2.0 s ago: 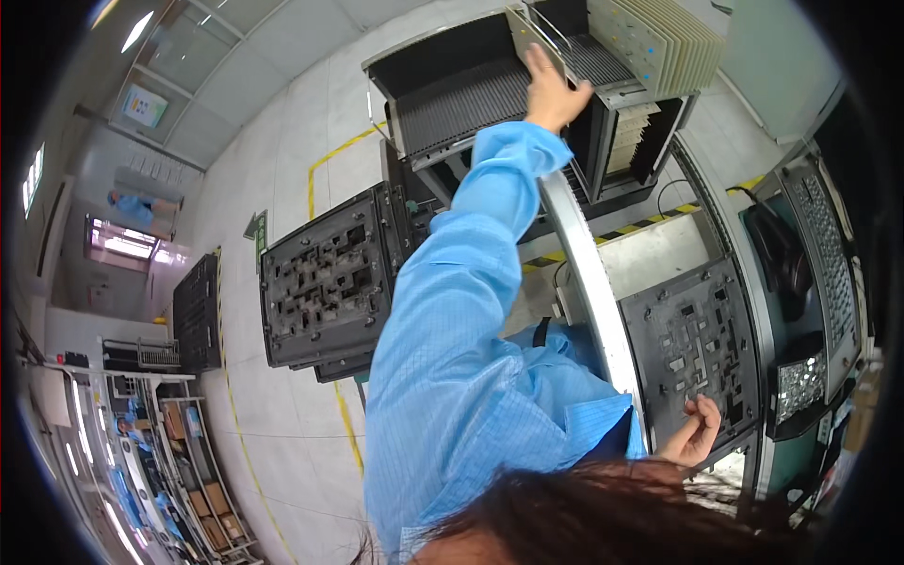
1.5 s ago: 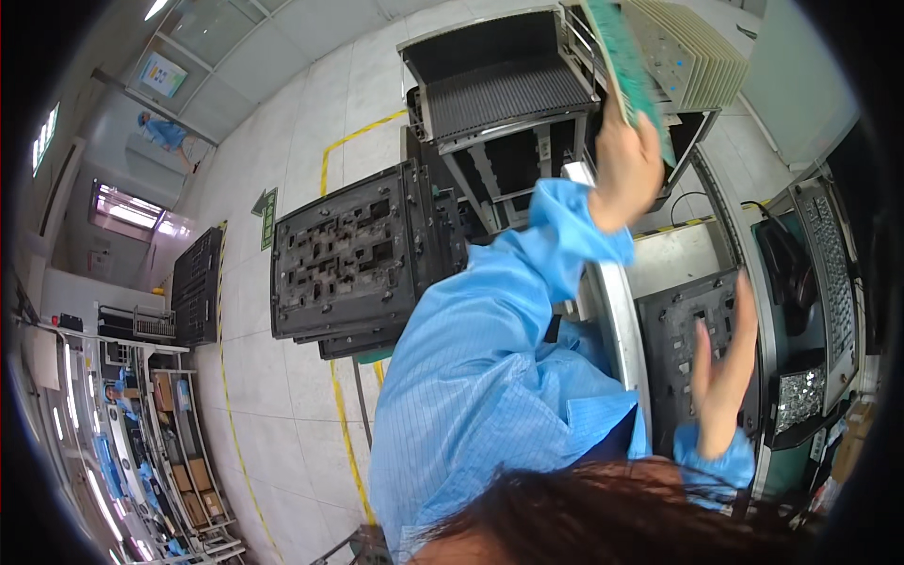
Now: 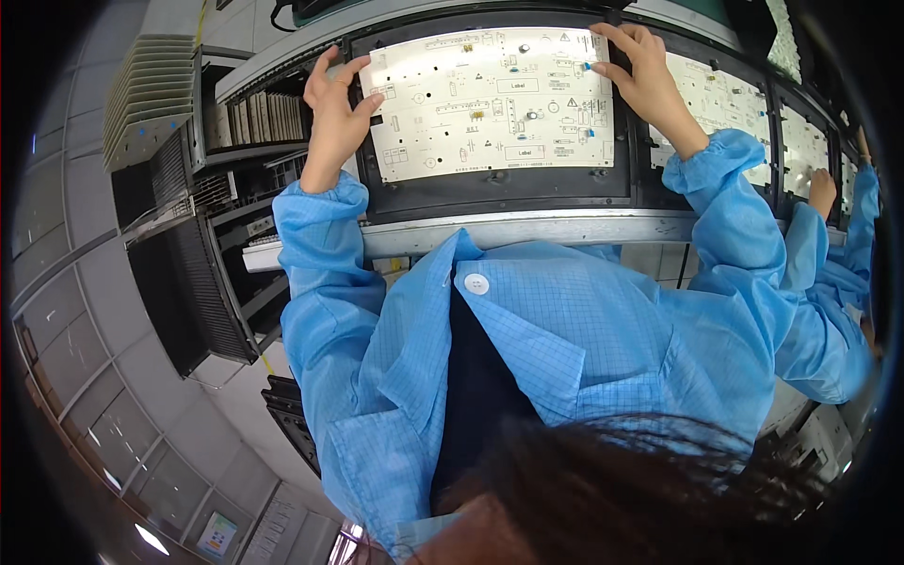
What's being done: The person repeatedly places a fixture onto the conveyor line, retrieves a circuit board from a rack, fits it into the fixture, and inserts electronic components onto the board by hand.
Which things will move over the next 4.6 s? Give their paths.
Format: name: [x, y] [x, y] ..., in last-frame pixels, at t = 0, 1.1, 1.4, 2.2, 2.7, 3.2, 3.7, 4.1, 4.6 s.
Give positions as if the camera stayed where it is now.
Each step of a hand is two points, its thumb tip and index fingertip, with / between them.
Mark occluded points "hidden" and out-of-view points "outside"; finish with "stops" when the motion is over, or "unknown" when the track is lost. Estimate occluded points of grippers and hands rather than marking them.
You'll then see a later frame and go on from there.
left hand: [380, 101]/[370, 61] [469, 119]/[455, 52] [493, 128]/[463, 53] [497, 120]/[469, 52] [492, 127]/[462, 55] [495, 126]/[464, 54] [497, 124]/[465, 53] [458, 81]/[446, 46] [400, 45]/[402, 39]
right hand: [607, 60]/[597, 25] [616, 69]/[599, 55] [625, 78]/[598, 59] [634, 81]/[600, 51] [602, 33]/[608, 27] [569, 25]/[573, 16] [496, 29]/[488, 26] [498, 42]/[454, 35] [498, 90]/[438, 84]

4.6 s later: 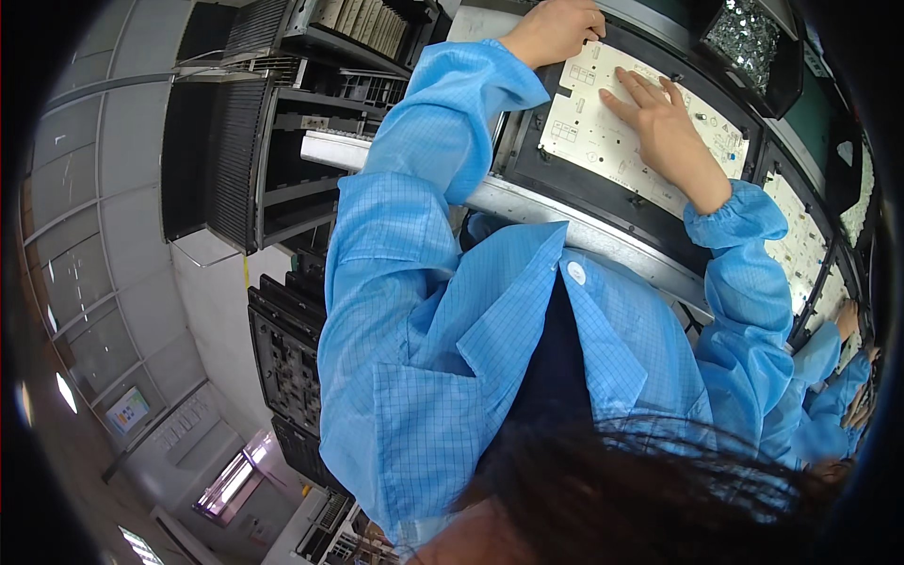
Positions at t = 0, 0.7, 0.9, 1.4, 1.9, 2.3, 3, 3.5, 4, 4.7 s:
left hand: [595, 36]/[598, 32] [559, 58]/[567, 51] [575, 61]/[575, 57] [546, 125]/[549, 116] [556, 132]/[563, 118] [609, 219]/[628, 172] [612, 227]/[622, 164] [635, 177]/[638, 157] [589, 139]/[572, 95] [555, 112]/[552, 82]
right hand: [653, 129]/[608, 90] [650, 141]/[610, 92] [651, 141]/[613, 93] [541, 163]/[552, 151] [612, 181]/[625, 167] [647, 190]/[658, 196] [718, 226]/[725, 232] [734, 211]/[730, 213] [750, 214]/[757, 202] [740, 174]/[738, 162]

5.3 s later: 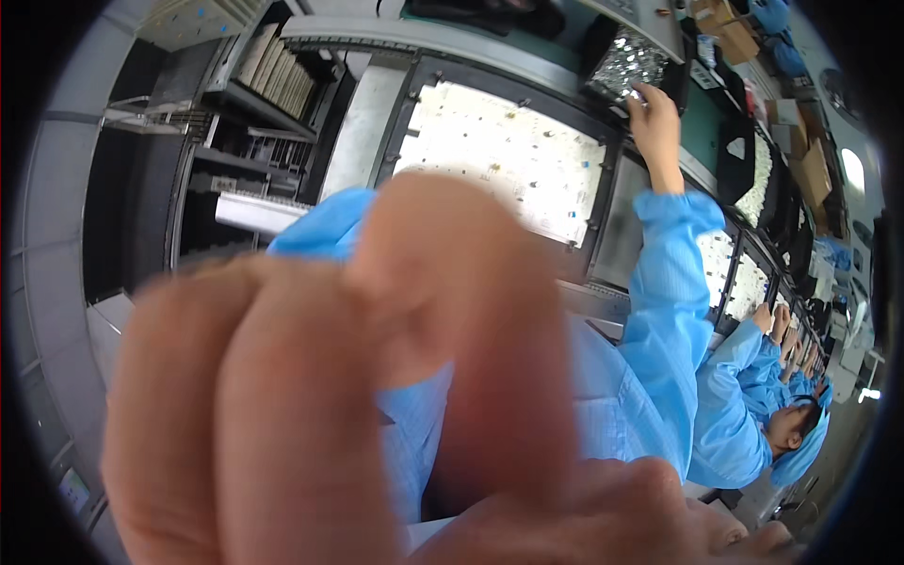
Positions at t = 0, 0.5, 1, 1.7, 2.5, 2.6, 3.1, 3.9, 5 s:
bunch of small metal components: hidden hidden hidden [621, 74] [580, 174] [578, 189] [578, 189] [557, 185] [549, 190]
left hand: [361, 411]/[455, 446] [381, 195]/[400, 178] [402, 165]/[424, 132] [298, 527]/outside [470, 163]/[474, 158] [504, 165]/[502, 161] [545, 171]/[550, 165] [533, 160]/[534, 155] [573, 142]/[571, 141]
right hand: [634, 100]/[641, 90] [627, 77]/[627, 76] [575, 144]/[575, 142] [607, 66]/[613, 64] [595, 178]/[588, 175] [594, 188]/[587, 184] [621, 183]/[614, 179] [556, 178]/[558, 168] [626, 178]/[626, 175]

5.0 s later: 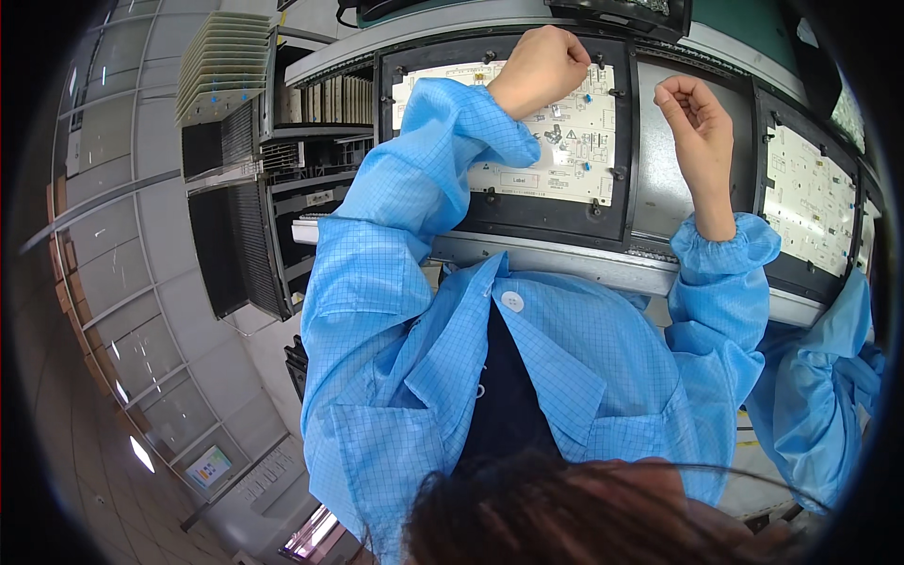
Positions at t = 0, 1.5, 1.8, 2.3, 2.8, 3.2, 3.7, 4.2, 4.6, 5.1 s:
left hand: [579, 66]/[580, 66] [556, 96]/[559, 88] [536, 72]/[543, 68] [539, 68]/[542, 64] [566, 60]/[576, 50] [590, 68]/[591, 61] [597, 71]/[597, 64] [603, 74]/[600, 69] [569, 109]/[569, 101] [561, 115]/[568, 108]
right hand: [657, 91]/[658, 87] [620, 68]/[626, 49] [622, 68]/[629, 48] [625, 69]/[634, 50] [623, 75]/[622, 55] [588, 109]/[591, 101] [660, 86]/[663, 83] [657, 84]/[655, 76] [639, 76]/[646, 63] [639, 66]/[651, 50]

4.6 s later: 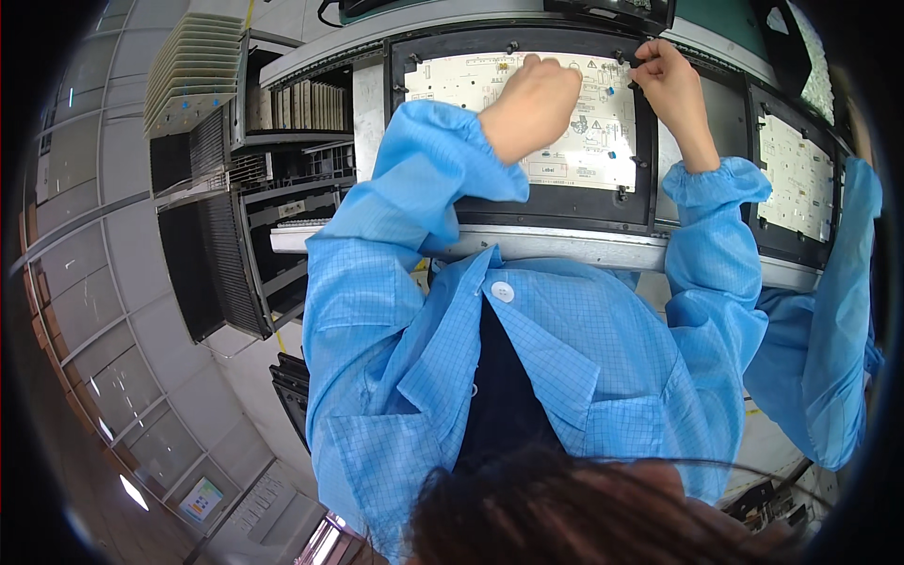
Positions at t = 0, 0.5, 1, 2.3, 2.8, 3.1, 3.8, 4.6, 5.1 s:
bunch of small metal components: [579, 126] [579, 126] [588, 130] hidden [634, 124] [632, 124] [602, 121] [628, 126] [642, 130]
left hand: [569, 99]/[567, 91] [562, 105]/[567, 98] [554, 112]/[555, 110] [602, 113]/[604, 101] [595, 128]/[595, 118] [596, 125]/[598, 116] [585, 112]/[589, 103] [618, 132]/[620, 127] [603, 111]/[608, 102]
right hand: [633, 67]/[639, 55] [631, 58]/[643, 43] [598, 131]/[602, 121] [672, 115]/[668, 108] [642, 127]/[642, 121] [642, 127]/[641, 120] [621, 130]/[616, 123] [682, 129]/[682, 125] [657, 126]/[659, 122]

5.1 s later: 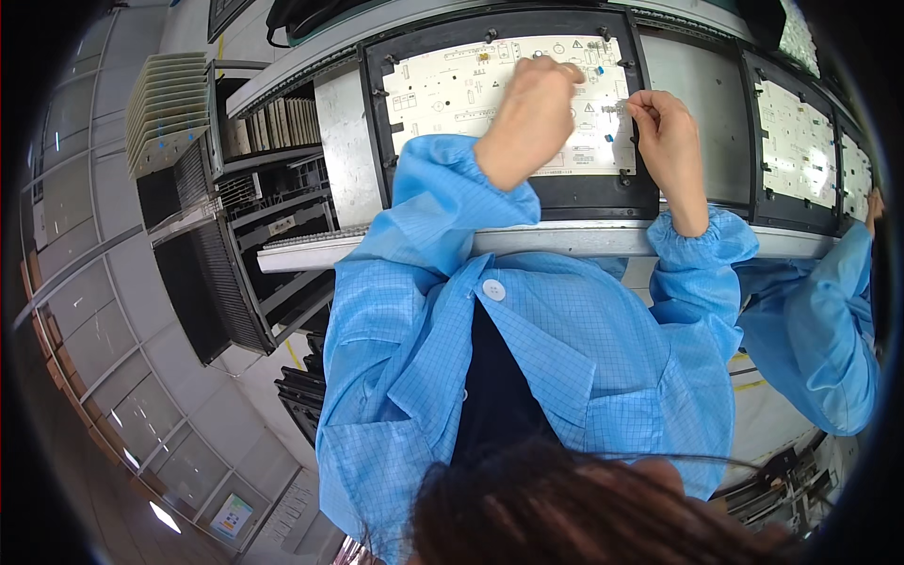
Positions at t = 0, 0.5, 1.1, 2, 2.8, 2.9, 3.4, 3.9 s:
cream circuit board with green underside: [508, 107] [508, 107] [508, 107] [508, 107] [521, 113] [479, 84] hidden hidden
black fixture tray: [508, 114] [508, 114] [508, 114] [508, 114] [514, 117] [474, 89] hidden hidden
black fixture tray: [301, 410] [301, 410] [301, 410] [301, 410] [301, 410] [301, 410] [301, 410] [322, 408]
left hand: [574, 93]/[579, 83] [564, 120]/[561, 109] [551, 87]/[547, 80] outside [509, 107]/[502, 105] [507, 93]/[501, 88] [271, 300]/[256, 301] [349, 450]/[366, 449]

